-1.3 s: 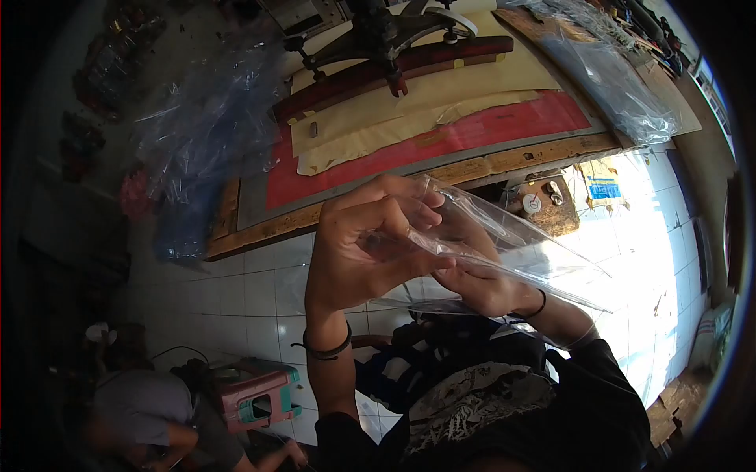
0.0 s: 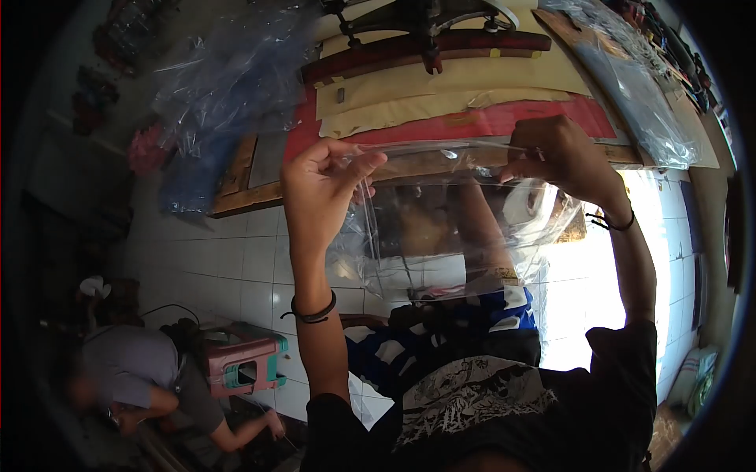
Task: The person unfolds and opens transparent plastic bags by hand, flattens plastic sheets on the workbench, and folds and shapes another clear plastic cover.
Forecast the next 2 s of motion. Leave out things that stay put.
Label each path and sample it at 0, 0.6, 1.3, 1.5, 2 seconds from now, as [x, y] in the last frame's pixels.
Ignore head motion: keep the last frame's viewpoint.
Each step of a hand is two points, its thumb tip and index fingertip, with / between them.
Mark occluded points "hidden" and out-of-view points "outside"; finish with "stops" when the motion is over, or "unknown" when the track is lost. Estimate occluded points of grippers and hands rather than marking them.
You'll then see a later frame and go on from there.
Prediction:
clear plastic cover: [446, 216] [443, 179] [434, 189] [440, 209] [445, 193]
left hand: [372, 154]/[369, 158] [356, 107]/[361, 136] [385, 156]/[384, 169] [412, 162]/[400, 164] [372, 225]/[355, 194]
right hand: [506, 178]/[522, 162] [539, 150]/[543, 153] [467, 125]/[466, 120] [448, 124]/[457, 113] [521, 102]/[519, 100]

